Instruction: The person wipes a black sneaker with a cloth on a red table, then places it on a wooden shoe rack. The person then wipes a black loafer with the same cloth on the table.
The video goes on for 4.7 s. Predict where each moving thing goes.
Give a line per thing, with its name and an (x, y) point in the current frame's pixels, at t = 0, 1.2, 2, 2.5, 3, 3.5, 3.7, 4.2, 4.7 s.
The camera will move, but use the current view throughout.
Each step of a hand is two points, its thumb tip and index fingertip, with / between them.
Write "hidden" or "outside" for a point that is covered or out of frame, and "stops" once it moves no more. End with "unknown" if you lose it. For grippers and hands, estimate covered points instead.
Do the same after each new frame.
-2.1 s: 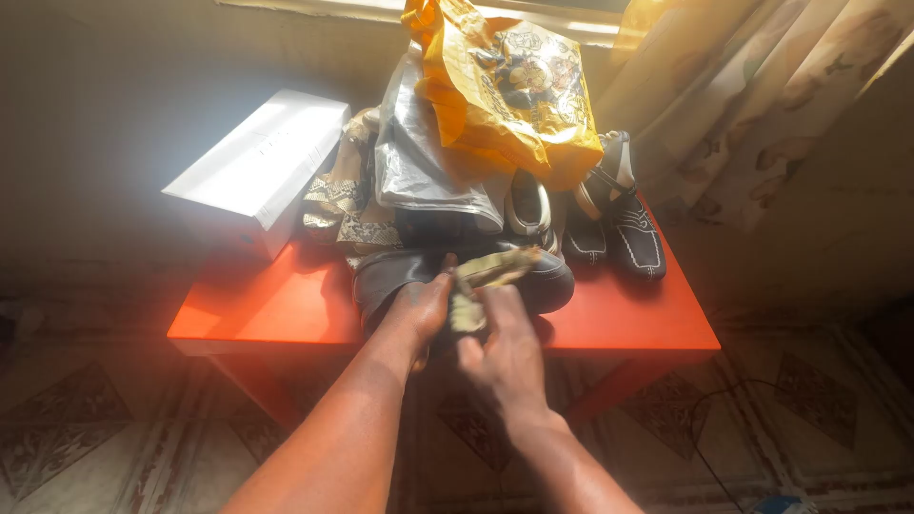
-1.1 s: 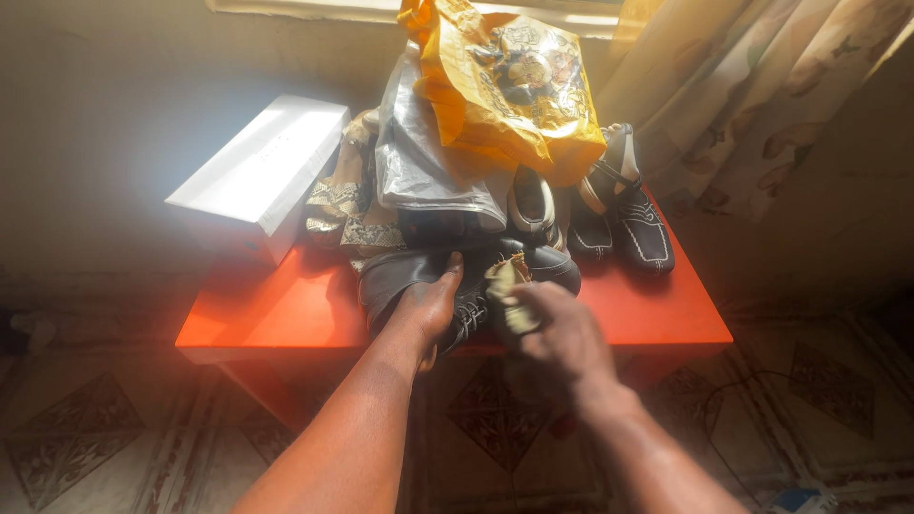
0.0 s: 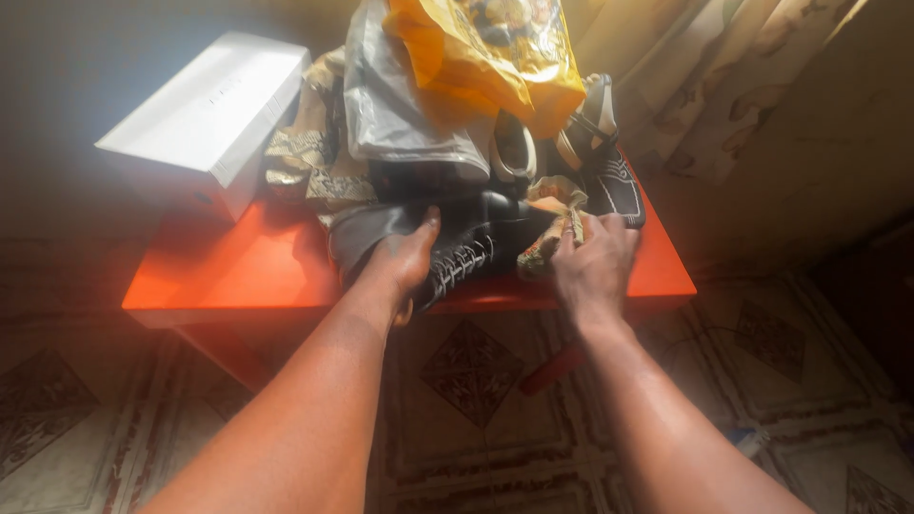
black lace-up sneaker: (446, 240) (556, 193) hidden hidden hidden hidden hidden hidden hidden
beige patterned wiping cloth: (553, 221) (659, 176) hidden hidden hidden hidden hidden hidden hidden
left hand: (439, 212)/(418, 255) (553, 226)/(507, 263) unknown
right hand: (570, 228)/(574, 232) (615, 143)/(636, 158) unknown

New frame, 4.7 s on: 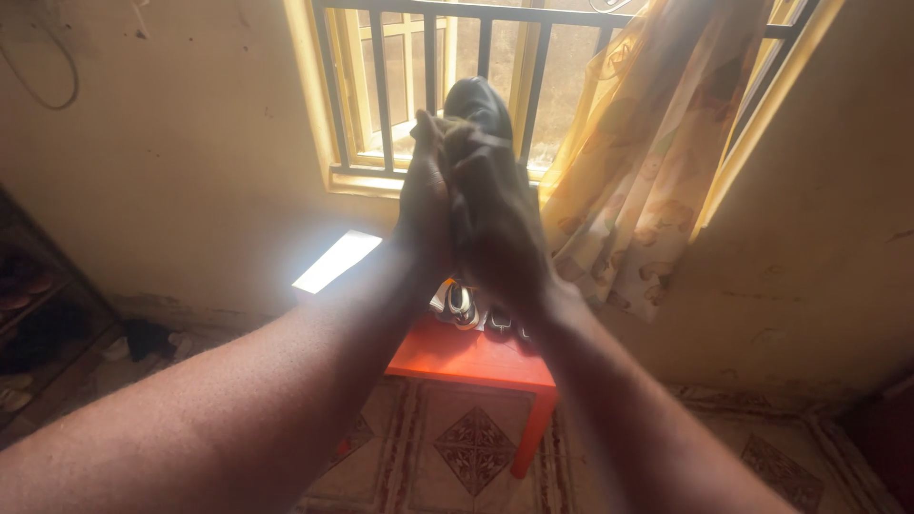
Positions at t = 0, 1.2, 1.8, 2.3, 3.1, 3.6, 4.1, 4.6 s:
black lace-up sneaker: (471, 164) (451, 204) (434, 246) (427, 265) (396, 255) (375, 259) (385, 257) (361, 270)
beige patterned wiping cloth: (457, 138) (483, 234) (467, 240) (449, 234) (406, 247) (406, 272) (461, 280) (415, 278)
left hand: (422, 111)/(464, 124) (453, 181)/(453, 190) (415, 223)/(426, 243) (398, 202)/(437, 224) (361, 222)/(401, 235) (368, 246)/(383, 259) (393, 254)/(406, 272) (375, 259)/(396, 279)
right hand: (450, 176)/(436, 170) (470, 265)/(472, 252) (446, 252)/(457, 234) (424, 281)/(411, 249) (389, 287)/(381, 257) (388, 299)/(381, 277) (437, 291)/(432, 282) (390, 302)/(392, 292)

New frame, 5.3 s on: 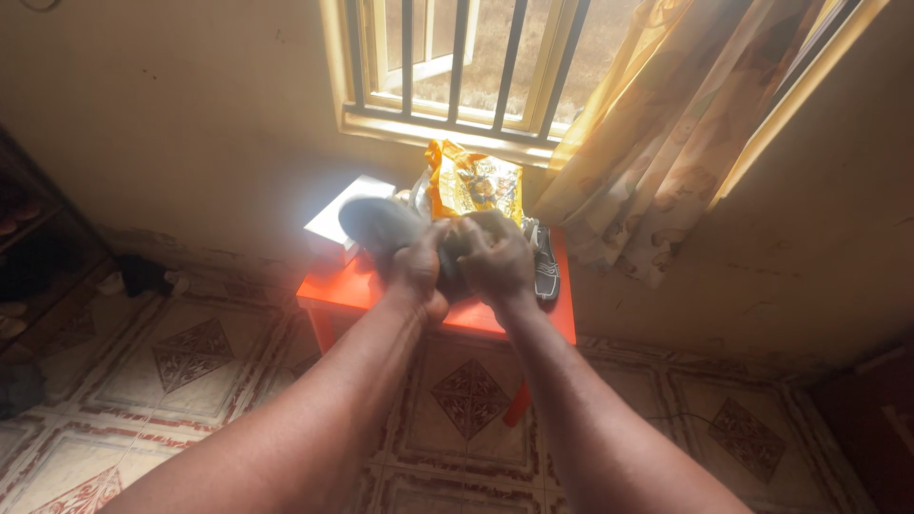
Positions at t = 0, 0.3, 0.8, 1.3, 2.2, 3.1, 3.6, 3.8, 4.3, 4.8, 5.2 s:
black lace-up sneaker: (407, 240) (389, 246) (419, 264) (423, 265) (440, 247) (433, 259) (453, 267) (464, 264) (446, 290) (444, 281) (443, 305)
beige patterned wiping cloth: (478, 228) (451, 218) (452, 228) (443, 230) (477, 213) (458, 212) (478, 220) (487, 222) (466, 198) (457, 197) (453, 217)
left hand: (447, 218)/(444, 229) (393, 223)/(441, 223) (394, 217)/(438, 233) (392, 225)/(446, 225) (427, 153)/(445, 192) (430, 207)/(451, 220) (493, 204)/(503, 214) (491, 208)/(502, 220) (430, 186)/(453, 204) (404, 202)/(430, 212) (393, 188)/(437, 205)
right hand: (466, 223)/(464, 221) (425, 228)/(418, 232) (438, 229)/(438, 221) (436, 241)/(436, 229) (480, 202)/(471, 201) (431, 229)/(430, 215) (483, 203)/(477, 220) (490, 200)/(487, 215) (436, 214)/(437, 198) (432, 226)/(430, 209) (417, 233)/(406, 229)

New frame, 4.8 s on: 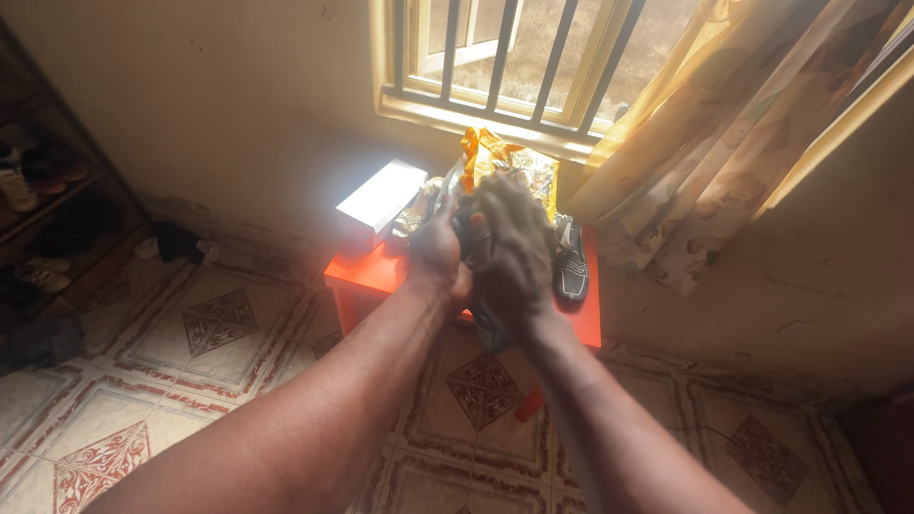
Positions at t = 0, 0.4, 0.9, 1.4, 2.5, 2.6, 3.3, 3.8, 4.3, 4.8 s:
black lace-up sneaker: (478, 271) (477, 296) (481, 295) (476, 285) (473, 331) (468, 334) (453, 281) (444, 272) (423, 259) (442, 260)
beige patterned wiping cloth: (503, 186) (496, 206) (493, 196) (497, 216) hidden hidden hidden (520, 313) (464, 243) (497, 244)
left hand: (445, 188)/(469, 200) (437, 173)/(478, 194) (439, 203)/(464, 208) (486, 228)/(491, 231) (494, 207)/(490, 209) (474, 193)/(458, 180) (412, 211)/(392, 221) (396, 201)/(434, 220) (377, 182)/(401, 213) (407, 183)/(452, 203)
right hand: (475, 214)/(473, 197) (460, 220)/(446, 215) (476, 202)/(470, 201) (493, 219)/(483, 224) (504, 322)/(501, 332) (498, 329)/(496, 339) (474, 290)/(478, 293) (490, 259)/(489, 267) (486, 266)/(461, 255) (480, 287)/(460, 271)

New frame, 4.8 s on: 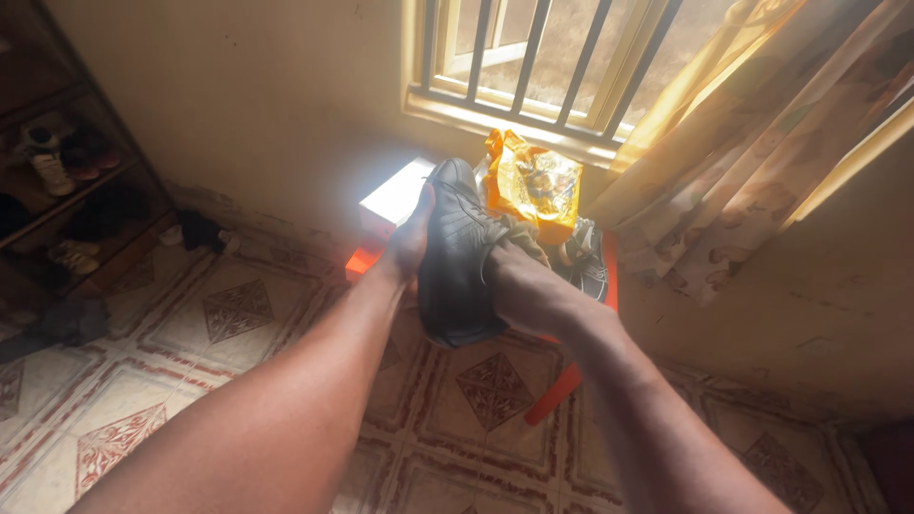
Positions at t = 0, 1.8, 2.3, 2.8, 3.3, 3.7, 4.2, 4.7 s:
black lace-up sneaker: (460, 257) (435, 284) (429, 272) (434, 273) (451, 260) (456, 272) (436, 262) (431, 261)
beige patterned wiping cloth: (517, 243) (547, 149) (461, 265) hidden hidden hidden hidden hidden
left hand: (428, 178)/(471, 199) (388, 223)/(412, 233) (391, 204)/(413, 220) (393, 203)/(428, 219) (419, 185)/(448, 214) (419, 207)/(443, 230) (403, 185)/(410, 221) (412, 182)/(410, 206)
right hand: (497, 286)/(478, 269) (595, 106)/(585, 118) (448, 247)/(455, 268) (441, 284)/(445, 289) (433, 271)/(459, 282) (429, 278)/(468, 304) (433, 270)/(455, 284) (417, 276)/(437, 280)

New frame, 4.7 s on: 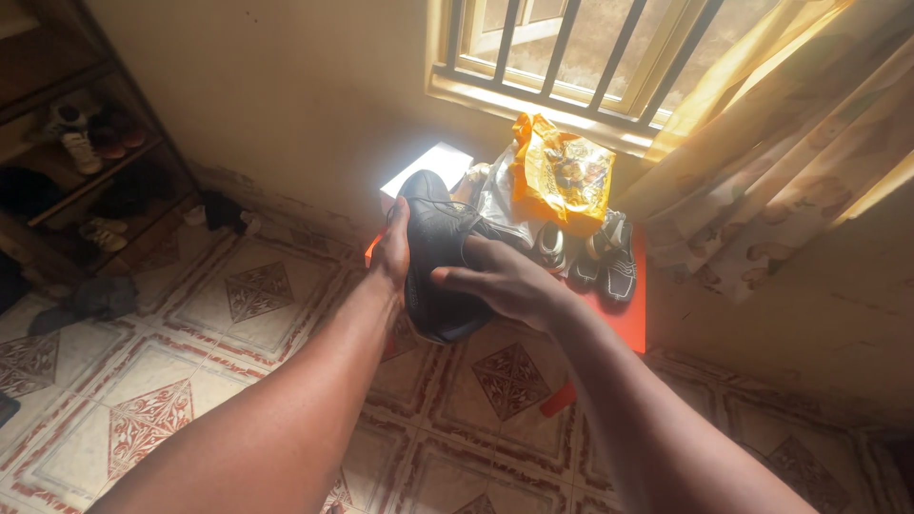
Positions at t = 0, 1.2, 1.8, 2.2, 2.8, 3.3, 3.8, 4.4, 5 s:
black lace-up sneaker: (440, 257) (370, 170) (375, 158) (419, 138) (454, 126) (458, 104) (356, 95) (156, 77) (26, 25)
left hand: (421, 173)/(421, 198) (332, 77)/(360, 124) (352, 72)/(371, 119) (403, 69)/(369, 93) (433, 50)/(397, 99) (450, 23)/(427, 71) (308, 23)/(313, 59) outside/(53, 39) outside
right hand: (424, 273)/(446, 276) (346, 188)/(391, 165) (353, 203)/(376, 212) (449, 204)/(476, 198) (527, 136)/(533, 102) (474, 115)/(473, 97) (407, 66)/(398, 107) (189, 55)/(196, 54) outside/(54, 2)

